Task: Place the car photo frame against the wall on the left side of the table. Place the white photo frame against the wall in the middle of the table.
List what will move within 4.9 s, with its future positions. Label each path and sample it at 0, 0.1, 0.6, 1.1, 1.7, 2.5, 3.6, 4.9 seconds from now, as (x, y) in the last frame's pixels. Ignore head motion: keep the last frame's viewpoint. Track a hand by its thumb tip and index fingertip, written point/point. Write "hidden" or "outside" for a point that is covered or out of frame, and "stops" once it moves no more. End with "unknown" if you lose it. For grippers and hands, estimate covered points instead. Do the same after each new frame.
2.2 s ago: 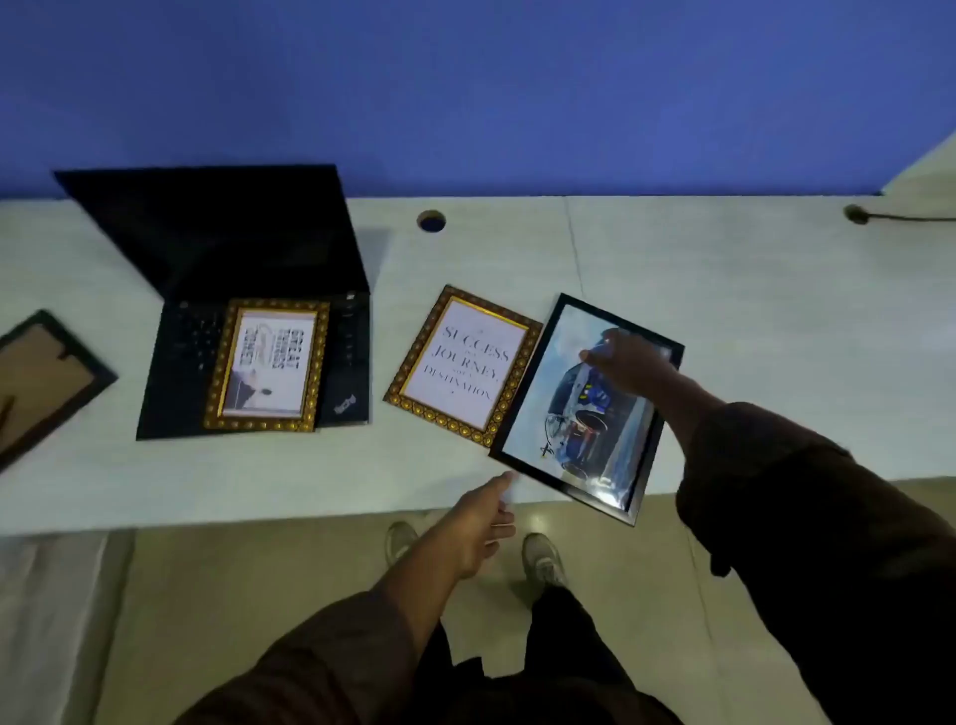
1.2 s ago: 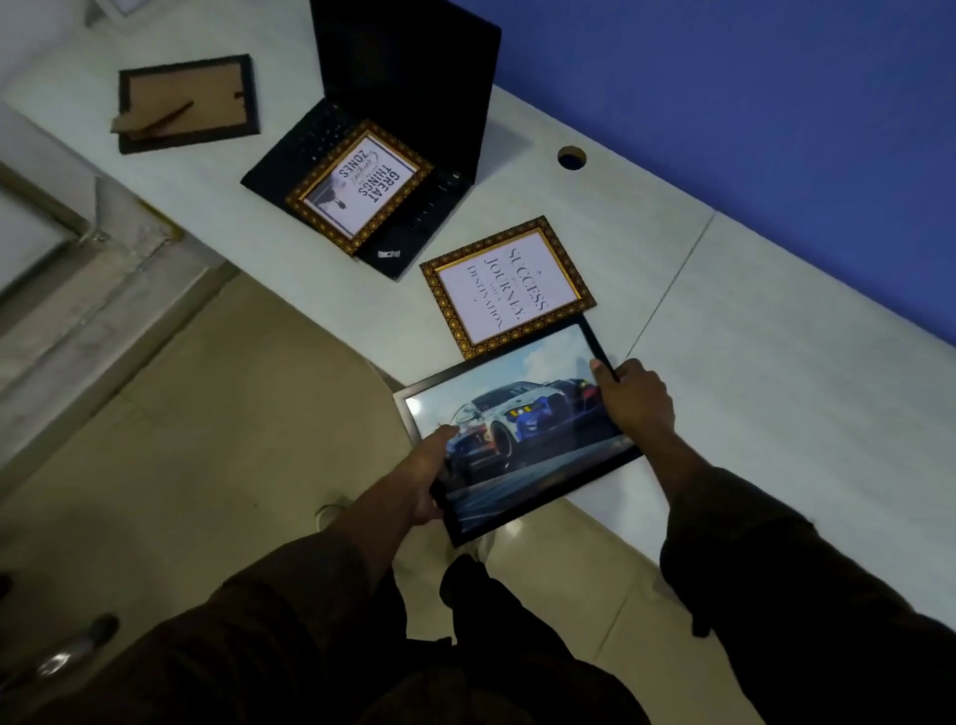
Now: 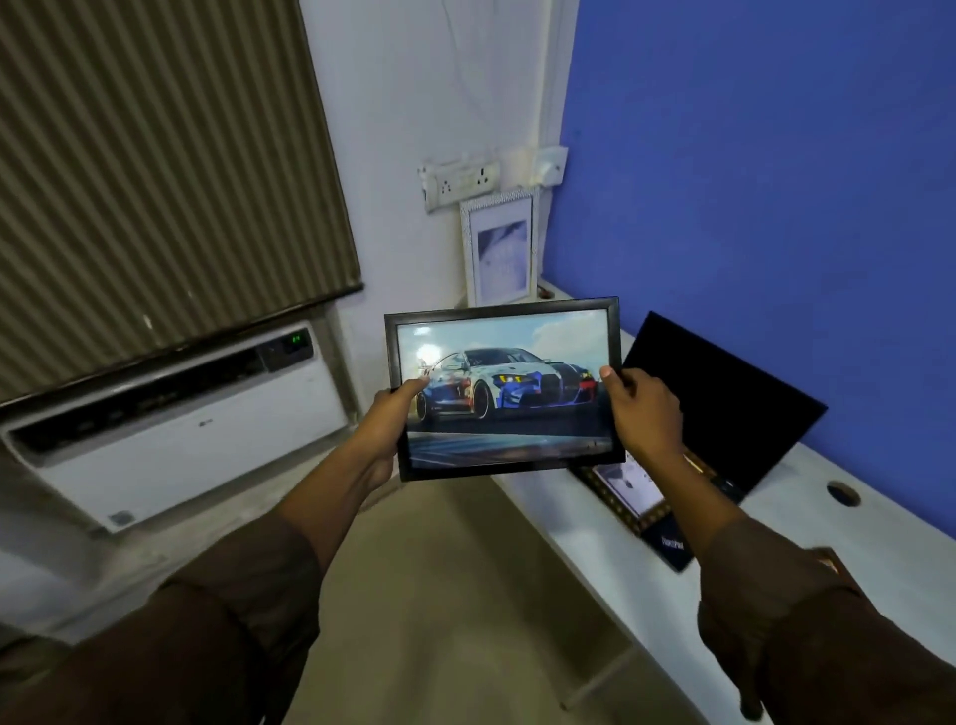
black-framed car photo: (505, 389) (506, 354) (541, 250) (583, 228) (623, 272) (632, 288) stops
left hand: (427, 373)/(423, 387) (428, 338)/(425, 352) (484, 233)/(468, 250) (535, 221)/(529, 220) (585, 245)/(584, 251) (594, 271)/(587, 269) (471, 283)/(456, 289) (507, 228)/(498, 229)
right hand: (608, 366)/(612, 377) (606, 335)/(612, 348) (628, 226)/(634, 244) (652, 215)/(659, 238) (667, 273)/(681, 305) (663, 297)/(676, 318) (534, 242)/(545, 250) (569, 219)/(570, 222)

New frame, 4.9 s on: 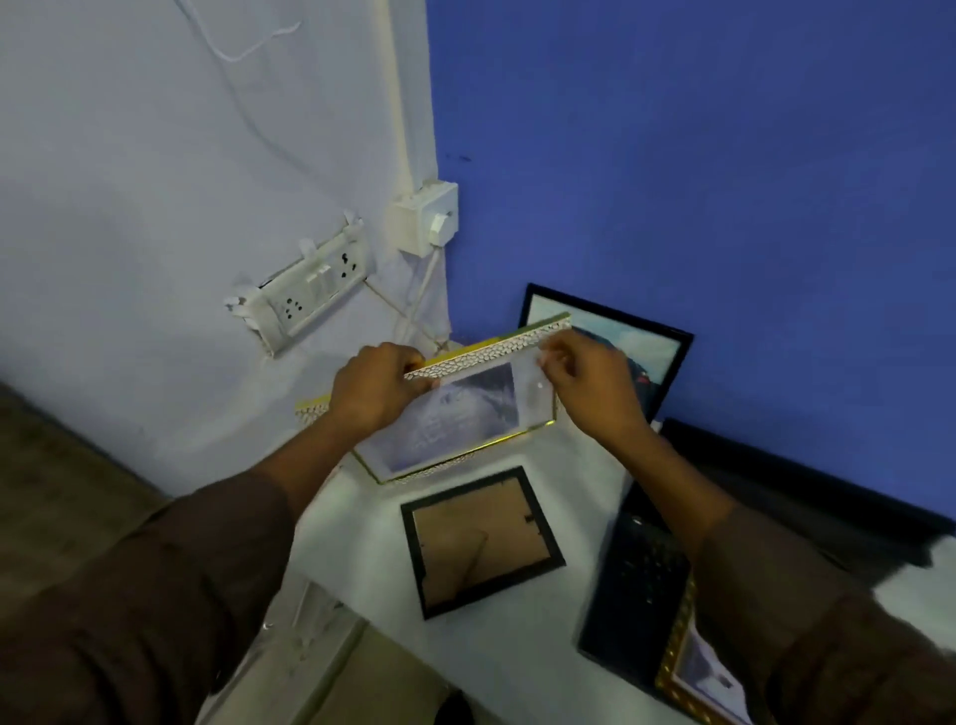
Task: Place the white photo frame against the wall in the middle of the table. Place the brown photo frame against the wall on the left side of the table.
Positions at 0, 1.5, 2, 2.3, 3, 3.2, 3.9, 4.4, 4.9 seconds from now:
white patterned 'Small Steps' frame: (453, 411) outside outside outside outside stops
left hand: (438, 377)/(423, 382) outside/(934, 631) outside outside outside outside/(944, 542) outside outside outside
right hand: (548, 351)/(545, 349) outside outside outside outside outside outside outside outside

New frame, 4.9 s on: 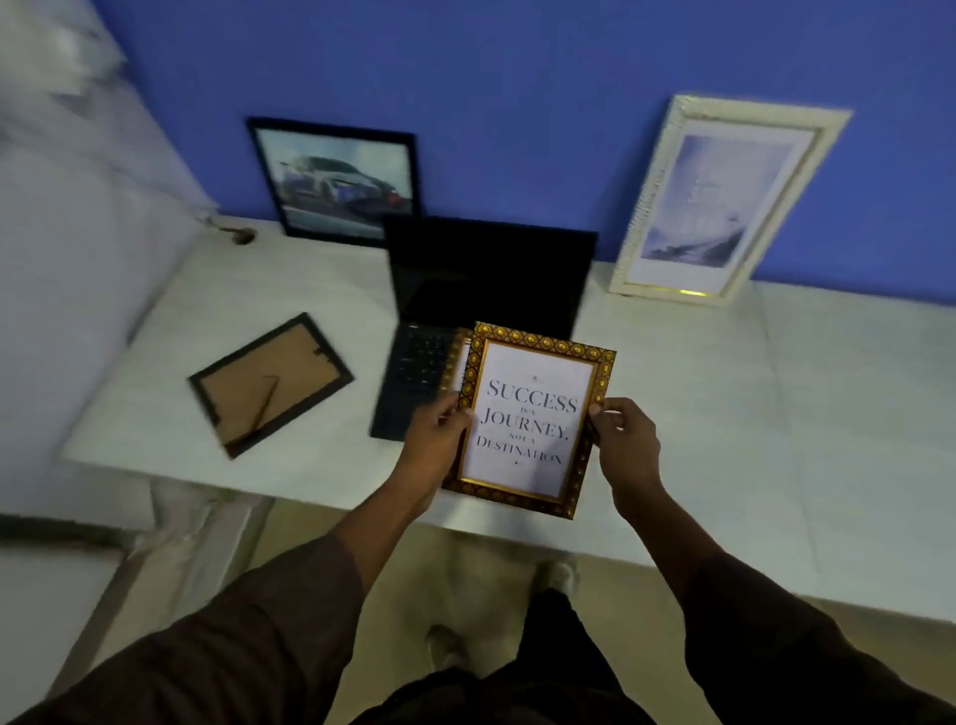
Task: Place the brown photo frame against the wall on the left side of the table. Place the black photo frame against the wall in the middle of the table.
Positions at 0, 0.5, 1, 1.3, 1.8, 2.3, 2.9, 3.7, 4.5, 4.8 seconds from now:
brown-gold 'Success is a Journey' frame: (527, 420) (292, 368) (165, 335) (141, 331) (130, 318) stops
dark 'Stay Focused' frame with black back: (270, 383) (270, 383) (270, 383) (270, 383) (270, 383) (270, 383) (270, 383) (258, 369) (248, 328) (303, 389)
left hand: (471, 415)/(487, 402) (194, 413)/(207, 380) (83, 370)/(80, 344) (72, 357)/(77, 344) (59, 322)/(63, 316) (65, 323)/(74, 326) (100, 344)/(117, 368) (221, 401)/(211, 394) (187, 380)/(197, 368) (241, 444)/(256, 421)
right hand: (600, 406)/(593, 412) (339, 334)/(333, 329) (182, 282)/(177, 267) (148, 278)/(142, 271) (112, 268)/(119, 258) (123, 270)/(131, 253) (247, 313)/(269, 295) (260, 304)/(270, 317) (296, 250)/(306, 282) (351, 347)/(343, 370)

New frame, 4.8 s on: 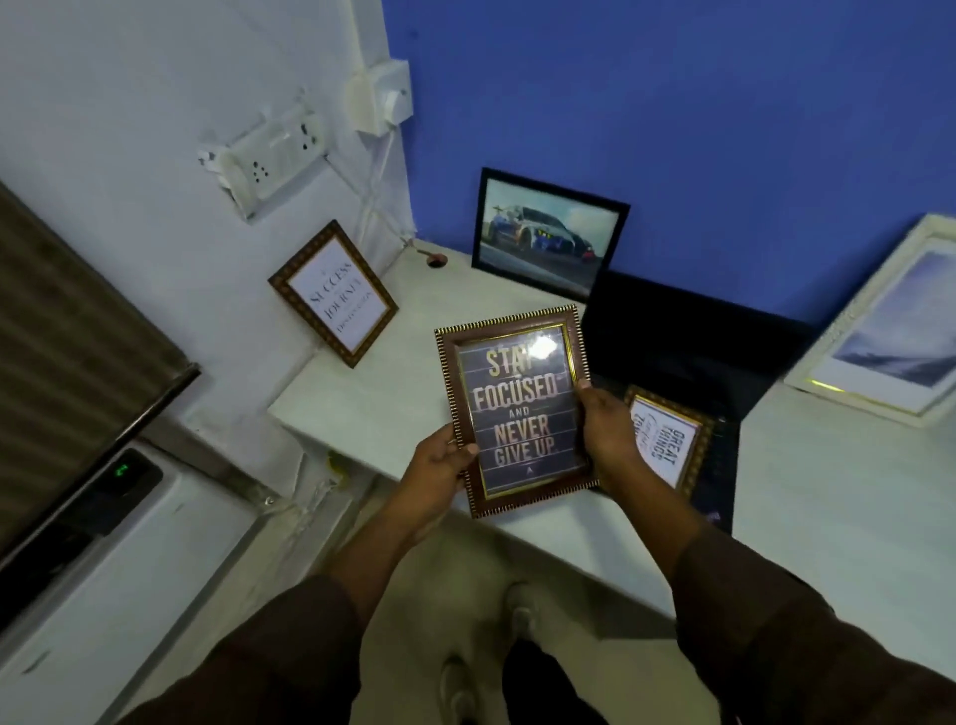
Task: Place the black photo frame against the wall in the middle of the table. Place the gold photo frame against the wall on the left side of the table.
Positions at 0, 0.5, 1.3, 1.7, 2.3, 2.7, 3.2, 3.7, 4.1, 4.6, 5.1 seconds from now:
dark 'Stay Focused' frame with black back: (518, 410) (712, 450) (934, 480) (937, 483) (932, 495) stops
gold 'Great Things' frame: (663, 444) (663, 444) (663, 444) (663, 444) (663, 444) (663, 444) (651, 451) (634, 431) (586, 404) (496, 363) (464, 329)
left hand: (476, 446)/(486, 428) (654, 413)/(683, 433) (920, 414)/(933, 450) (918, 415)/(951, 445) (875, 421)/(873, 449) (753, 428)/(757, 435) (627, 425)/(626, 426) (596, 384)/(573, 372) (529, 363)/(528, 380) (430, 320)/(472, 349) (415, 282)/(444, 307)
right hand: (583, 383)/(564, 402) (831, 455)/(788, 466) outside outside outside (854, 500)/(836, 516) (696, 455)/(686, 463) (686, 413)/(676, 411) (655, 374)/(641, 368) (562, 334)/(544, 336) (522, 293)/(495, 304)

